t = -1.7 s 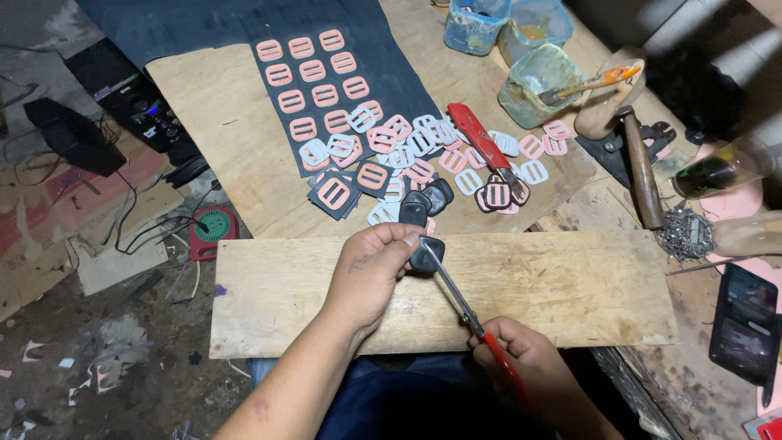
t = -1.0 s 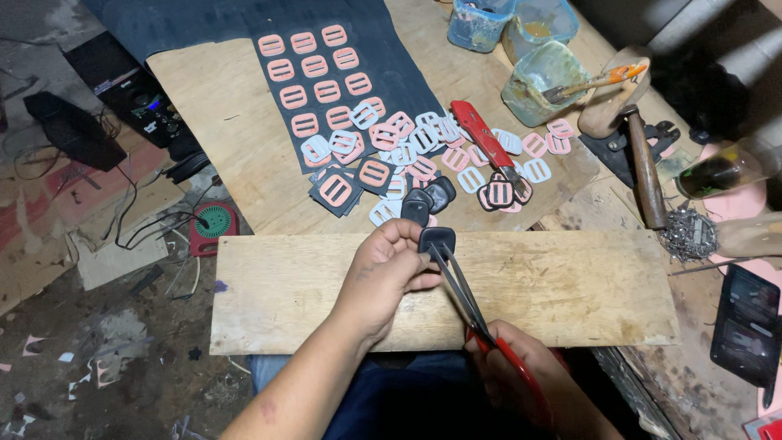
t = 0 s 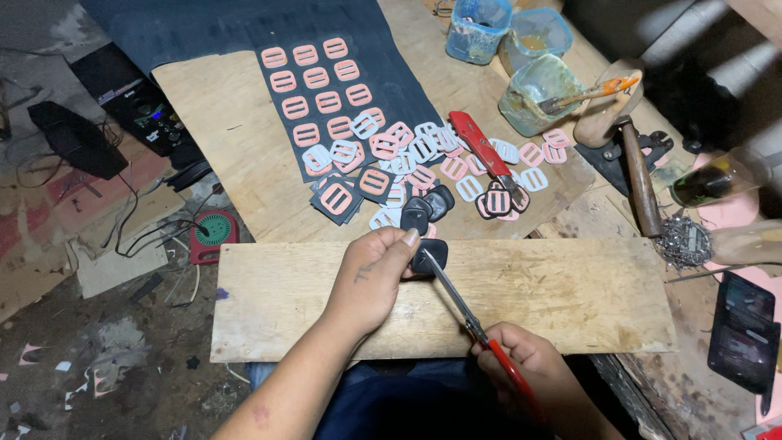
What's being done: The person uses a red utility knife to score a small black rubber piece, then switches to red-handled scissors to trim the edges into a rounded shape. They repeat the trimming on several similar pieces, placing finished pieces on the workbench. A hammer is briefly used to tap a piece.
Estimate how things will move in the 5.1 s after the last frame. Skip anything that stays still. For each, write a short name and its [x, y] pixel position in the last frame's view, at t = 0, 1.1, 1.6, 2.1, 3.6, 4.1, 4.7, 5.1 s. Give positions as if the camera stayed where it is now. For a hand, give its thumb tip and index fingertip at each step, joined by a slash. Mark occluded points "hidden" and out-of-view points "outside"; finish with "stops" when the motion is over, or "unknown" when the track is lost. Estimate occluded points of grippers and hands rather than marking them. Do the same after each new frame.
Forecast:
red-handled scissors: [479, 332] [478, 334] [475, 336] [478, 338] [504, 312] [569, 274] [564, 272] [531, 290]
black rounded rubber piece: [497, 202] [497, 202] [497, 202] [497, 202] [497, 202] [497, 202] [465, 192] [434, 190]
left hand: [416, 236]/[427, 257] [412, 246]/[424, 256] [413, 249]/[418, 254] [417, 260]/[419, 241] [415, 237]/[418, 241] [476, 210]/[477, 195] [455, 207]/[460, 182] [427, 189]/[426, 179]
right hand: [480, 355]/[478, 359] [480, 354]/[470, 356] [476, 359]/[474, 362] [486, 361]/[467, 361] [502, 340]/[509, 336] [560, 292]/[554, 289] [557, 291]/[551, 289] [521, 309]/[520, 298]

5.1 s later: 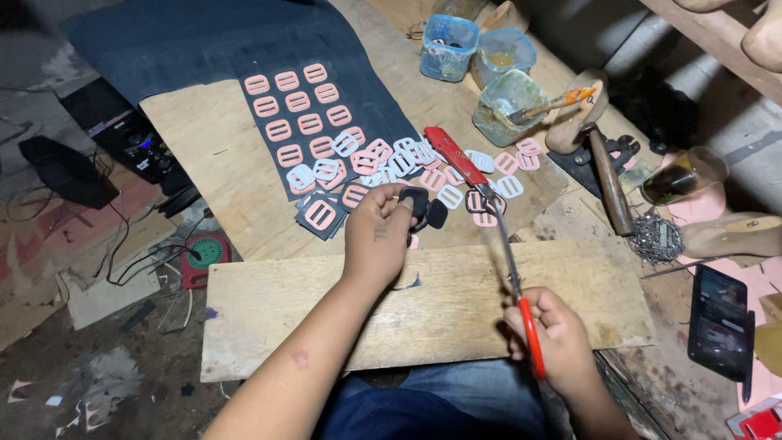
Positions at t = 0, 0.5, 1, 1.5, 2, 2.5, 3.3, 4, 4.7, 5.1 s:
red-handled scissors: [517, 293] [477, 325] [476, 327] [470, 329] [472, 334] [472, 337] [475, 339] [474, 341] [468, 350] [461, 349]
black rounded rubber piece: [414, 202] [426, 248] [421, 253] [417, 256] [419, 250] [415, 262] [417, 267] [417, 260] [418, 260] [418, 267]
left hand: [409, 202]/[408, 192] [410, 240]/[419, 237] [407, 244]/[419, 239] [404, 249]/[415, 245] [412, 259]/[415, 242] [401, 243]/[414, 251] [405, 251]/[416, 269] [404, 254]/[412, 258] [407, 259]/[411, 274] [405, 264]/[411, 279]
right hand: [509, 313]/[507, 303] [486, 344]/[467, 342] [486, 341]/[467, 348] [472, 347]/[472, 354] [476, 351]/[461, 356] [475, 354]/[466, 360] [476, 357]/[475, 365] [480, 357]/[462, 367] [471, 366]/[457, 370] [464, 364]/[456, 376]

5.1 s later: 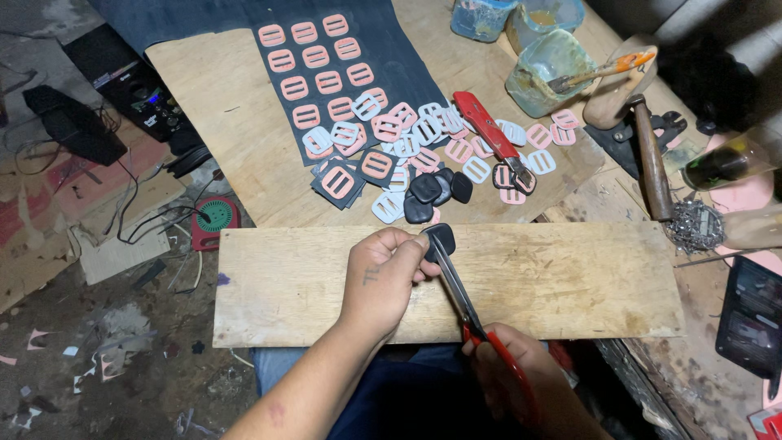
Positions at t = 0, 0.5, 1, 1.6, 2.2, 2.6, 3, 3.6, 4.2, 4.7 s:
red-handled scissors: [474, 328] [474, 327] [484, 328] [478, 319] [480, 325] [478, 325] [478, 324] [485, 326] [582, 258] [571, 262]
left hand: [423, 238]/[428, 254] [421, 237]/[430, 247] [417, 230]/[427, 237] [416, 230]/[424, 245] [421, 237]/[422, 229] [415, 227]/[424, 233] [413, 230]/[426, 243] [418, 234]/[427, 247] [465, 181]/[466, 171] [492, 190]/[494, 182]
right hand: [476, 343]/[466, 354] [473, 345]/[468, 357] [485, 345]/[472, 350] [483, 342]/[481, 350] [486, 347]/[470, 347] [482, 352]/[467, 346] [483, 347]/[469, 345] [488, 347]/[491, 353] [575, 277]/[560, 276] [565, 284]/[552, 280]

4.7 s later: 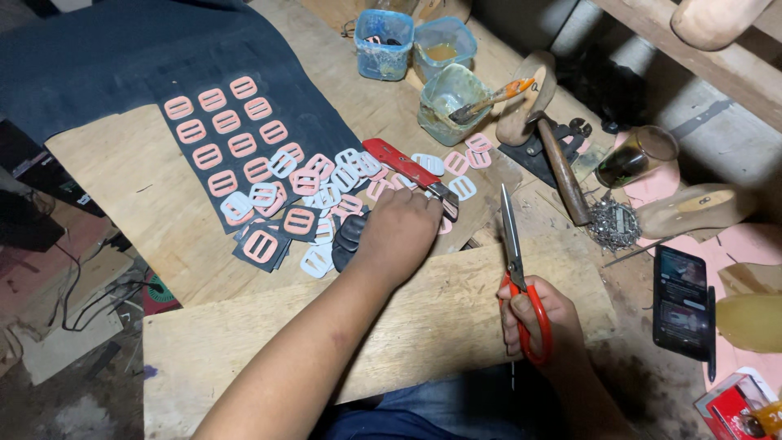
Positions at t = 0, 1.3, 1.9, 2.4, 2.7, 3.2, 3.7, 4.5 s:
red-handled scissors: [517, 274] [443, 354] [443, 353] [446, 351] [445, 353] stops
black rounded rubber piece: [435, 198] [369, 284] [371, 293] [364, 281] [365, 284] [370, 293] stops
left hand: [428, 219]/[428, 212] [356, 275]/[367, 260] [360, 283]/[370, 272] [364, 286]/[366, 263] [365, 287]/[369, 267] [373, 295]/[378, 276] [369, 292]/[374, 277] [370, 296]/[375, 283]
right hand: [514, 297]/[503, 294] [454, 375]/[435, 373] [446, 374]/[441, 377] [448, 377]/[443, 377] [449, 385]/[442, 376] [432, 396]/[454, 376] [432, 389]/[448, 374] [439, 394]/[452, 379]

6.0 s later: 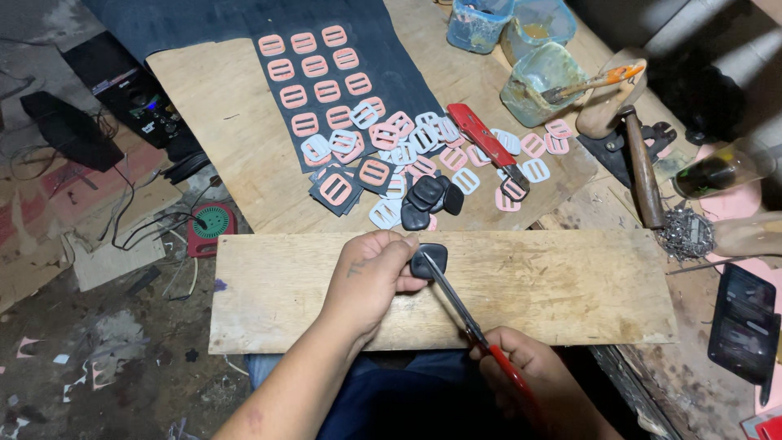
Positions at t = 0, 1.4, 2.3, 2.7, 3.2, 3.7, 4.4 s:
black rounded rubber piece: [429, 260] [430, 259] [428, 260] [424, 246] [426, 252] [428, 256] [414, 242]
left hand: [413, 240]/[420, 257] [413, 250]/[422, 261] [413, 252]/[420, 258] [408, 242]/[414, 248] [406, 245]/[414, 253] [408, 249]/[415, 257] [403, 245]/[401, 246]

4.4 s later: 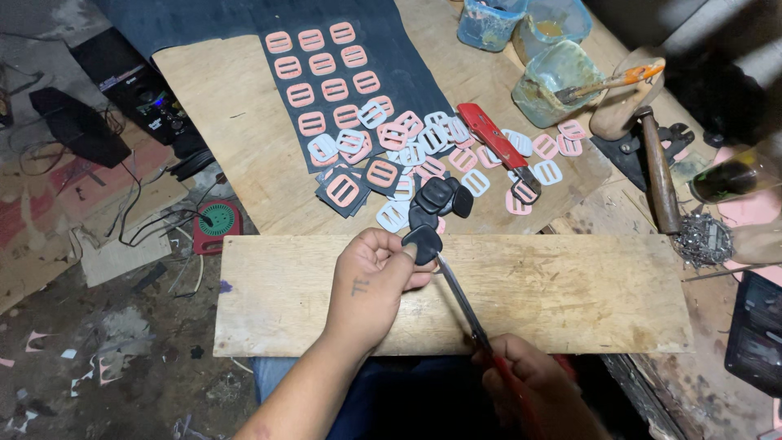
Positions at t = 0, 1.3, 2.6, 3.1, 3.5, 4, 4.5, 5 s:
red-handled scissors: [481, 339] [477, 342] [482, 344] [484, 340] [483, 339] [482, 339] [487, 340] [496, 323]
black rounded rubber piece: [422, 244] [422, 255] [428, 267] [424, 253] [421, 255] [429, 266] [427, 268] [412, 242]
left hand: [410, 247]/[408, 248] [412, 258]/[404, 245] [414, 246]/[424, 265] [411, 250]/[419, 240] [417, 264]/[422, 241] [422, 269]/[425, 260] [420, 267]/[420, 260] [407, 246]/[402, 234]
right hand: [485, 377]/[481, 368] [474, 385]/[482, 357] [484, 370]/[486, 372] [486, 386]/[488, 356] [479, 377]/[494, 362] [474, 372]/[489, 346] [472, 374]/[502, 354] [487, 356]/[515, 335]

